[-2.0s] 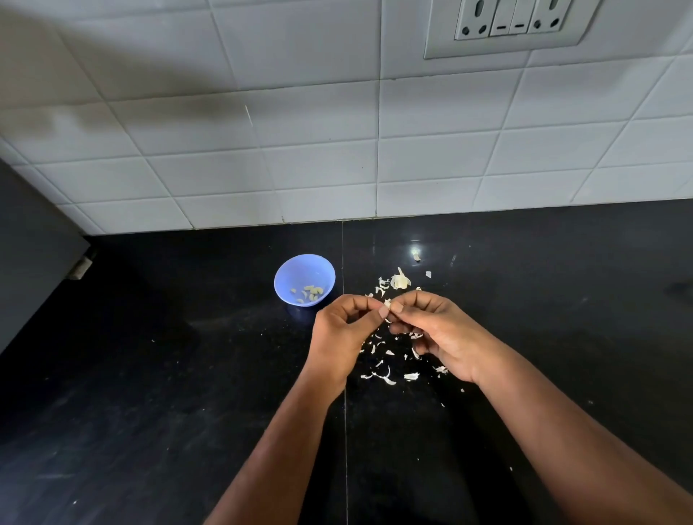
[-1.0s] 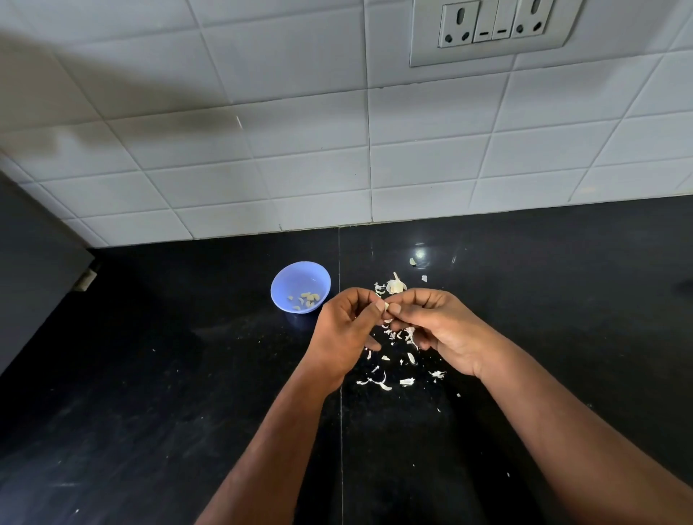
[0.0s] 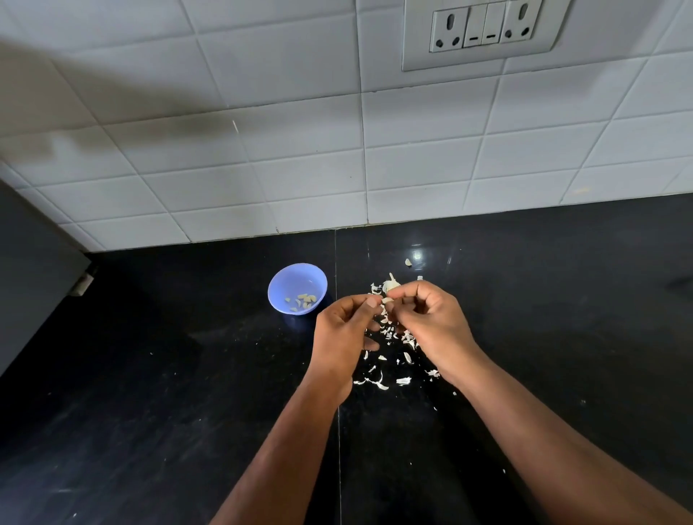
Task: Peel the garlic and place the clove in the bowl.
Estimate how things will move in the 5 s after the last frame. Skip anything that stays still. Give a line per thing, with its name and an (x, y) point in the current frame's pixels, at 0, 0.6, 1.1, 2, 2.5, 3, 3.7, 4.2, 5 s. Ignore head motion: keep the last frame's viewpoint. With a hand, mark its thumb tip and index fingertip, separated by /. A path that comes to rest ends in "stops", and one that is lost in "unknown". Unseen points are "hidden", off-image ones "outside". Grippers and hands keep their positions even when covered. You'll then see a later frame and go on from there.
small garlic clove: (386, 301) (381, 305) (380, 301) (381, 296) (401, 291) (398, 293) (391, 299) (391, 308) (386, 294)
left hand: (373, 301)/(380, 301) (375, 308)/(379, 313) (377, 309)/(378, 315) (376, 297)/(378, 300) (366, 313)/(373, 327) (361, 309)/(378, 321) (385, 300)/(383, 297) (388, 307)/(385, 304) (377, 299)/(384, 306)
right hand: (392, 308)/(389, 298) (393, 308)/(384, 296) (392, 309)/(379, 292) (386, 298)/(384, 291) (402, 291)/(396, 279) (399, 296)/(389, 283) (391, 304)/(387, 291) (393, 309)/(388, 278) (388, 301)/(383, 286)

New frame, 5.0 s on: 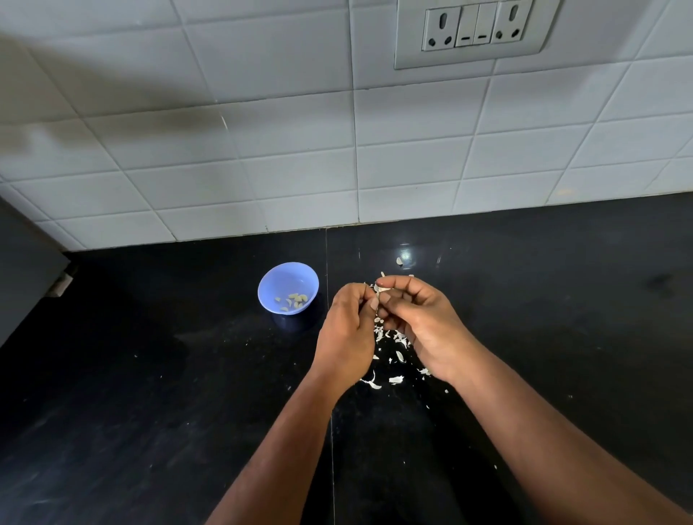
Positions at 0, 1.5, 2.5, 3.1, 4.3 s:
small garlic clove: (378, 293) (295, 292) stops
small garlic clove: hidden (440, 320) (439, 301) (377, 306) (377, 294)
left hand: (370, 298)/(378, 305) (367, 315)/(370, 308) (435, 307)/(436, 306) (345, 300)/(346, 303) (378, 298)/(383, 301)
right hand: (381, 300)/(376, 285) (450, 299)/(427, 294) (440, 297)/(438, 304) (383, 309)/(382, 309) (384, 300)/(376, 287)

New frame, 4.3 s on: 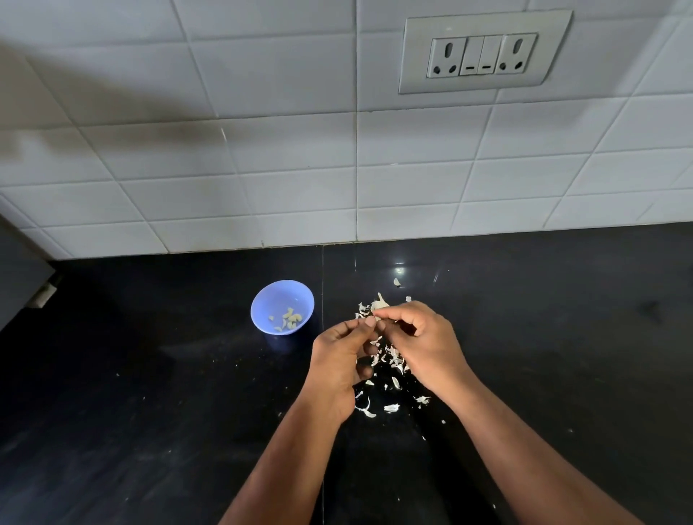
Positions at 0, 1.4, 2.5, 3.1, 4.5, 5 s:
small garlic clove: (375, 318) (379, 336) (392, 331) (389, 329) (385, 334) (392, 324)
left hand: (376, 322)/(381, 326) (370, 340)/(378, 345) (384, 335)/(393, 332) (381, 333)/(387, 333) (376, 334)/(377, 321) (365, 329)/(365, 317)
right hand: (382, 325)/(374, 312) (386, 338)/(377, 336) (396, 334)/(395, 328) (397, 333)/(389, 330) (389, 332)/(384, 347) (395, 324)/(383, 322)

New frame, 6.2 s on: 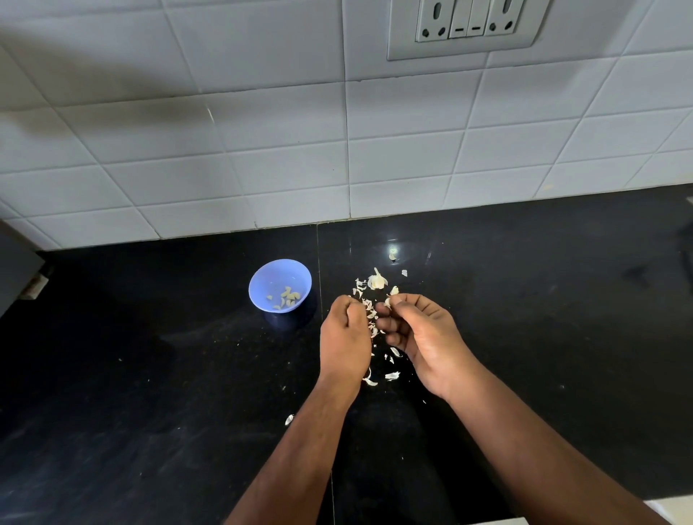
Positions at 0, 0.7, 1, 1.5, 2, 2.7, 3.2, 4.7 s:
left hand: (353, 309)/(364, 321) (378, 302)/(383, 307) (374, 303)/(382, 308) (367, 305)/(379, 311) (360, 303)/(372, 306) (380, 299)/(387, 303) (371, 299)/(381, 290) (370, 297)/(373, 300)

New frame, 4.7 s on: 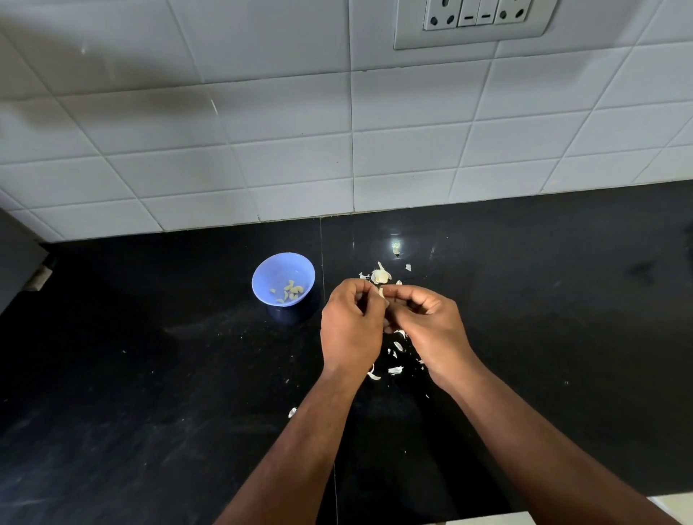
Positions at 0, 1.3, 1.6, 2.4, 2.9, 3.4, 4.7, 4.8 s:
small garlic clove: (381, 293) (392, 293) (389, 291) (396, 280) (393, 284) (387, 284) (386, 280) (382, 283)
left hand: (375, 291)/(378, 294) (384, 291)/(385, 290) (388, 290)/(388, 296) (375, 278)/(385, 269) (384, 283)/(387, 301) (376, 280)/(390, 299) (373, 278)/(384, 294) (376, 278)/(385, 296)
right hand: (389, 305)/(382, 292) (401, 296)/(390, 292) (397, 292)/(387, 291) (403, 281)/(391, 288) (397, 282)/(390, 296) (396, 282)/(384, 296) (396, 281)/(386, 284) (390, 283)/(381, 288)

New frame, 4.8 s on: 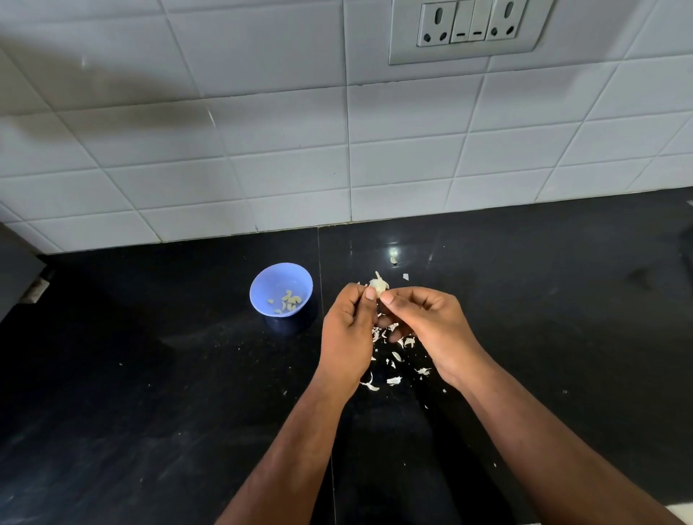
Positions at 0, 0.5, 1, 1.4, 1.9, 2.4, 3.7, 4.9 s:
left hand: (374, 289)/(382, 307) (377, 297)/(380, 316) (370, 293)/(385, 317) (370, 294)/(385, 308) (380, 305)/(380, 296) (377, 302)/(375, 295) (387, 309)/(382, 318) (375, 295)/(380, 291)
right hand: (387, 294)/(379, 299) (390, 305)/(382, 311) (389, 299)/(380, 288) (387, 301)/(384, 297) (388, 306)/(384, 299) (389, 301)/(382, 291) (393, 296)/(388, 287) (390, 302)/(382, 281)

